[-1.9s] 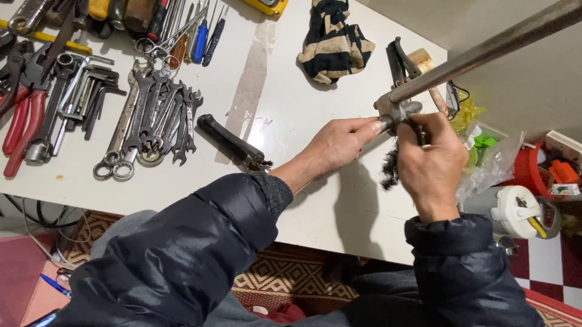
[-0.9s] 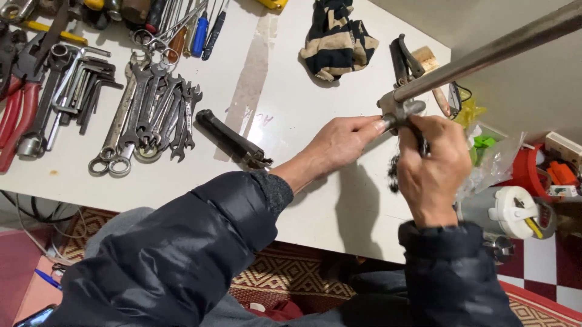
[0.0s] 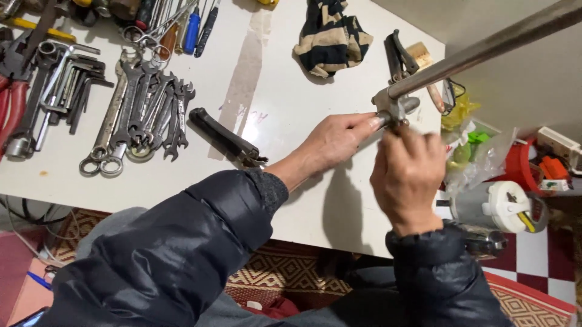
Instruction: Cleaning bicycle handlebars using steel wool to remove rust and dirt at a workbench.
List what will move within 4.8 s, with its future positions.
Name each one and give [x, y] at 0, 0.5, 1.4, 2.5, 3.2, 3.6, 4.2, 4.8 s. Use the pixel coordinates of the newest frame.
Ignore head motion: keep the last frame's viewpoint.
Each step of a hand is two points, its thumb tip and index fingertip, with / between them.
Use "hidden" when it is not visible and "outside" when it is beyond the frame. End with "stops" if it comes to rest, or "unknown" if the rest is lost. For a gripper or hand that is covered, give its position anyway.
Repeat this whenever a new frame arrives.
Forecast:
metal bicycle handlebar with stem: [392, 106] [392, 108] [391, 107] [389, 112] [393, 115] [392, 121] [391, 120] [452, 138]
dark steel wool pad: [400, 130] [395, 144] [387, 170] [408, 145] [415, 127] [412, 133] [419, 130] [426, 148]
left hand: [384, 121]/[383, 116] [384, 126]/[382, 121] [374, 121]/[381, 120] [380, 126]/[366, 113] [381, 134]/[372, 104] [380, 140]/[371, 111] [381, 133]/[367, 107] [577, 85]/[535, 111]
right hand: [390, 138]/[383, 135] [384, 139]/[379, 129] [402, 134]/[403, 123] [407, 128]/[415, 103] [412, 123]/[412, 103] [412, 132]/[410, 115] [414, 123]/[412, 94] [422, 137]/[414, 126]

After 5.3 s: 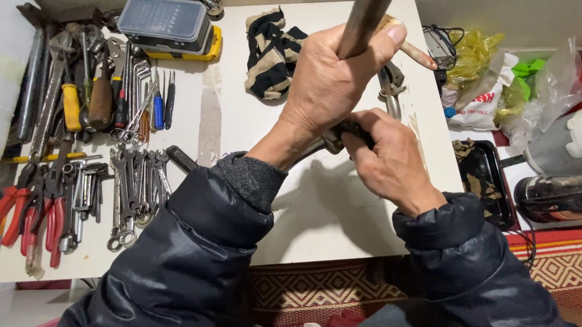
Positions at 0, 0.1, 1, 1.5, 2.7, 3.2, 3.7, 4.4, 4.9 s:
dark steel wool pad: [355, 133] [357, 139] [361, 153] [357, 145] [358, 141] [362, 135] [359, 144] [377, 182] [362, 137]
left hand: [401, 33]/[422, 62] [398, 44]/[363, 83] [395, 38]/[413, 72] [399, 40]/[403, 80] [394, 39]/[402, 77] [389, 46]/[393, 79] [346, 120]/[344, 109] [289, 196]/[291, 187] [359, 131]/[359, 123]
right hand: [349, 134]/[340, 125] [349, 142]/[343, 131] [358, 150]/[344, 134] [354, 143]/[342, 127] [355, 140]/[348, 131] [350, 133]/[347, 125] [358, 131]/[352, 135] [357, 137]/[364, 158] [357, 132]/[355, 131]

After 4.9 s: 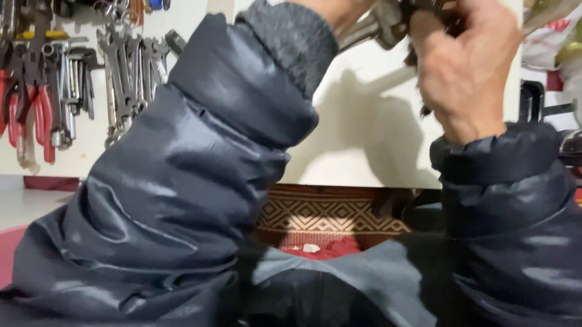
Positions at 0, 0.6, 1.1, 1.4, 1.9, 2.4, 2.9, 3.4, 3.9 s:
dark steel wool pad: [427, 32] [430, 25] [428, 30] [434, 53] [414, 79] [417, 86] [414, 80] [428, 76] [416, 80]
left hand: [440, 9]/[435, 3] outside outside outside outside outside outside outside outside
right hand: [423, 22]/[420, 22] [420, 25]/[409, 12] [422, 29]/[415, 8] [421, 48]/[415, 33] [417, 36]/[400, 3] [411, 29]/[404, 23] [410, 19]/[406, 15] [431, 9]/[416, 9] [416, 19]/[402, 9]

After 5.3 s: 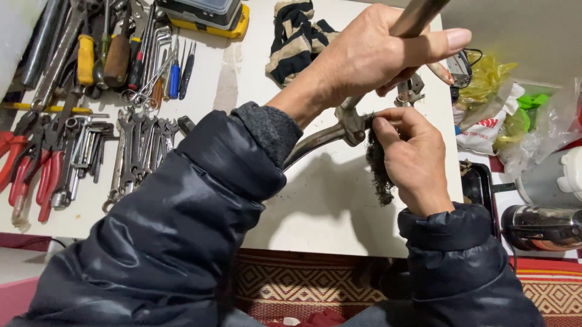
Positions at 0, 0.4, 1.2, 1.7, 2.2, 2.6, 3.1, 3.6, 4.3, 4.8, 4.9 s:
metal bicycle handlebar with stem: [351, 124] [365, 112] [343, 118] [346, 118] [343, 119] stops
dark steel wool pad: [377, 162] [383, 147] [372, 138] [362, 182] [357, 182] [357, 181] [375, 155] [367, 136] [355, 131] [354, 135] [352, 137]
left hand: [464, 43]/[436, 86] outside [448, 10]/[436, 64] [448, 44]/[390, 66] [442, 39]/[442, 73] [443, 46]/[437, 76] [443, 43]/[446, 74] [443, 49]/[446, 76] [447, 47]/[446, 77] [448, 45]/[456, 68] [447, 46]/[449, 73]
right hand: [377, 122]/[373, 119] [389, 100]/[386, 95] [362, 128]/[361, 115] [363, 137]/[360, 129] [360, 137]/[355, 131] [359, 135]/[353, 129] [361, 142]/[365, 136] [350, 119]/[354, 110] [348, 125]/[356, 110] [347, 122]/[342, 111] [349, 129]/[340, 116]

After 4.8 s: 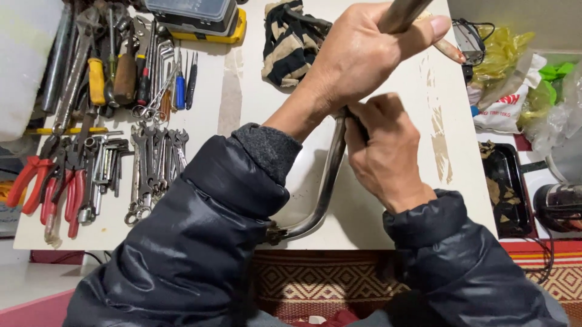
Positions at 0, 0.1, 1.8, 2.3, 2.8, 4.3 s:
metal bicycle handlebar with stem: [341, 115] [341, 115] [368, 87] [366, 88] [350, 87] [357, 84]
dark steel wool pad: [358, 129] [356, 131] [450, 132] [412, 171] [429, 145] [395, 122]
left hand: [442, 25]/[454, 48] [441, 27]/[449, 55] outside/[379, 18] unknown
right hand: [350, 117]/[343, 105] [352, 123]/[341, 111] [448, 87]/[444, 79] [376, 164]/[370, 119] [401, 124]/[396, 95] [373, 90]/[389, 78]

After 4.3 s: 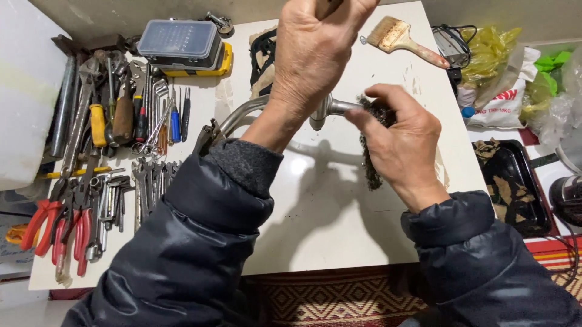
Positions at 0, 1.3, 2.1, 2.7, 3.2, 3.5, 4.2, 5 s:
metal bicycle handlebar with stem: [322, 108] [312, 114] [320, 110] [323, 106] stops
dark steel wool pad: [374, 136] [338, 134] [328, 139] [321, 142] [310, 151] [307, 154] [321, 128] [323, 128]
left hand: outside/[353, 14] outside/[332, 36] outside/[339, 35] outside/[329, 30] outside/[333, 28] outside/[339, 28] outside/[333, 30] outside/[355, 16]
right hand: [347, 108]/[363, 94] [333, 105]/[343, 110] [327, 112]/[334, 116] [335, 115]/[328, 97] [329, 126]/[329, 111] [325, 127]/[328, 149] [328, 134]/[304, 110] [316, 124]/[319, 121]

